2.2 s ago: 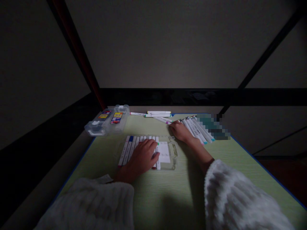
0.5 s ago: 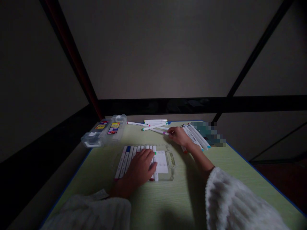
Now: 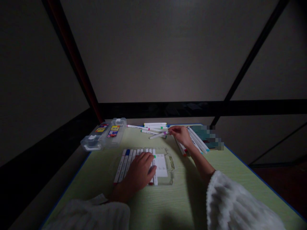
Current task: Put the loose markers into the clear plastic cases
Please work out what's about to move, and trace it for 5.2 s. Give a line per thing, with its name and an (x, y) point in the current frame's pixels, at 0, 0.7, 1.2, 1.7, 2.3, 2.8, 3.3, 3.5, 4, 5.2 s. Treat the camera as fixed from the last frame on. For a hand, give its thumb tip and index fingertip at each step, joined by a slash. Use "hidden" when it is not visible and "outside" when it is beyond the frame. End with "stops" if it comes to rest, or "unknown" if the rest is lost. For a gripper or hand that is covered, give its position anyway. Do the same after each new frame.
white marker with purple band: (159, 135) (159, 140) (161, 149) (162, 154) (162, 159) (162, 160) (161, 162) (160, 162) (159, 164) (159, 166)
left hand: (153, 166)/(156, 162) (147, 158)/(151, 156) (155, 164)/(158, 161) (161, 174)/(164, 172) (163, 180)/(164, 180) (162, 180)/(165, 179) (163, 181)/(165, 177) (162, 182)/(164, 177) (160, 181)/(162, 176) (162, 184)/(163, 172)
right hand: (169, 131)/(168, 132) (170, 129)/(168, 128) (164, 133)/(163, 133) (164, 139)/(160, 137) (159, 142)/(160, 143) (158, 143)/(160, 143) (157, 144)/(158, 145) (160, 145)/(157, 145) (159, 148)/(155, 147) (159, 150)/(154, 148)

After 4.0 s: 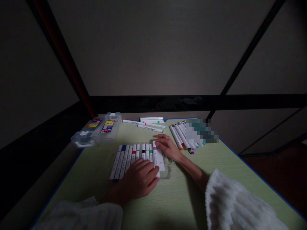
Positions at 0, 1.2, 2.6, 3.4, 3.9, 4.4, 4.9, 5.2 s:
left hand: (158, 176)/(159, 171) (160, 179)/(160, 167) (157, 182)/(159, 167) (157, 182)/(159, 168) (157, 181)/(160, 168) (157, 182)/(159, 167) (158, 182)/(160, 166) (156, 178)/(159, 165)

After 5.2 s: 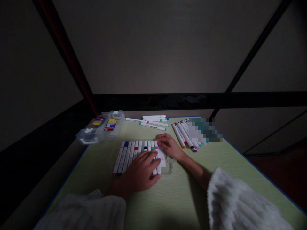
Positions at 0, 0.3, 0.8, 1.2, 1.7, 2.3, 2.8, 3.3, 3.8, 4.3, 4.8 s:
white marker with teal ends: (153, 127) (153, 127) (152, 126) (153, 127) (153, 127) (153, 128) (150, 127) (149, 133) (143, 138) (148, 140) (150, 141)
left hand: (158, 175)/(161, 162) (156, 170)/(158, 158) (156, 165)/(156, 164) (156, 166)/(156, 169) (164, 181)/(156, 188) (164, 181)/(156, 186) (158, 168)/(156, 175) (151, 159)/(154, 141) (149, 157)/(150, 138) (149, 159)/(152, 139) (149, 161)/(154, 142)
right hand: (158, 143)/(154, 141) (161, 139)/(158, 138) (165, 132)/(162, 129) (166, 131)/(163, 129) (164, 132)/(163, 130) (163, 132)/(163, 131) (163, 131)/(163, 131) (167, 143)/(166, 142) (160, 151)/(160, 150) (155, 160)/(158, 153) (155, 163)/(156, 156)

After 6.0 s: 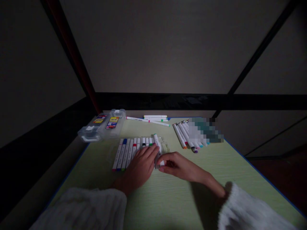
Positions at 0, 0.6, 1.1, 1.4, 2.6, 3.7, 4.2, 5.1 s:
white marker with teal ends: (159, 149) (159, 151) (160, 154) (160, 154) (159, 154) (162, 155) (163, 154) (179, 144)
right hand: (159, 169)/(158, 171) (160, 171)/(157, 171) (171, 147)/(160, 144) (173, 150)/(157, 145) (173, 151)/(157, 146) (161, 151)/(162, 155) (161, 152)/(164, 155) (180, 143)/(182, 145)

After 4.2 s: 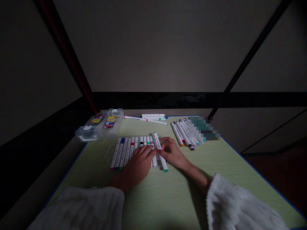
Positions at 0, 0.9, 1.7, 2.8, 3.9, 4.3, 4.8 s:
white marker with teal ends: (160, 152) (176, 142) (175, 140) (172, 138) hidden hidden hidden
white marker with yellow ends: (153, 114) (153, 114) (153, 114) (153, 114) (149, 115) stops
white marker with green band: (154, 118) (154, 118) (154, 118) (154, 118) (148, 118) stops
white marker with blue ends: (155, 116) (155, 116) (155, 116) (155, 116) (148, 116) hidden hidden
right hand: (158, 150)/(162, 153) (177, 141)/(179, 143) (176, 143)/(178, 144) (175, 139)/(175, 139) (156, 123)/(155, 115) stops

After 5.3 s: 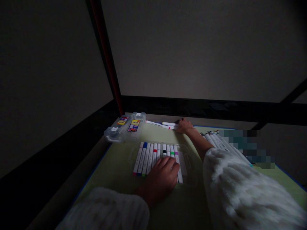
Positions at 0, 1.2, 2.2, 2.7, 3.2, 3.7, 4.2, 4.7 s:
white marker with pink ends: (158, 125) (158, 125) (151, 128) (168, 131) (172, 131) stops
white marker with green ends: hidden (169, 132) (177, 138) stops
white marker with yellow ends: (170, 123) (169, 135) (172, 139) (172, 139) (172, 139) (173, 139) (173, 139) (177, 141)
white marker with green band: (172, 127) (170, 129) (177, 132) stops
right hand: (178, 128)/(179, 123) (176, 136)/(176, 131) (151, 133)/(155, 130) (179, 133)/(178, 130) (190, 136)/(188, 134) (189, 142)/(188, 140) (191, 144)/(188, 141) (196, 148)/(193, 147)

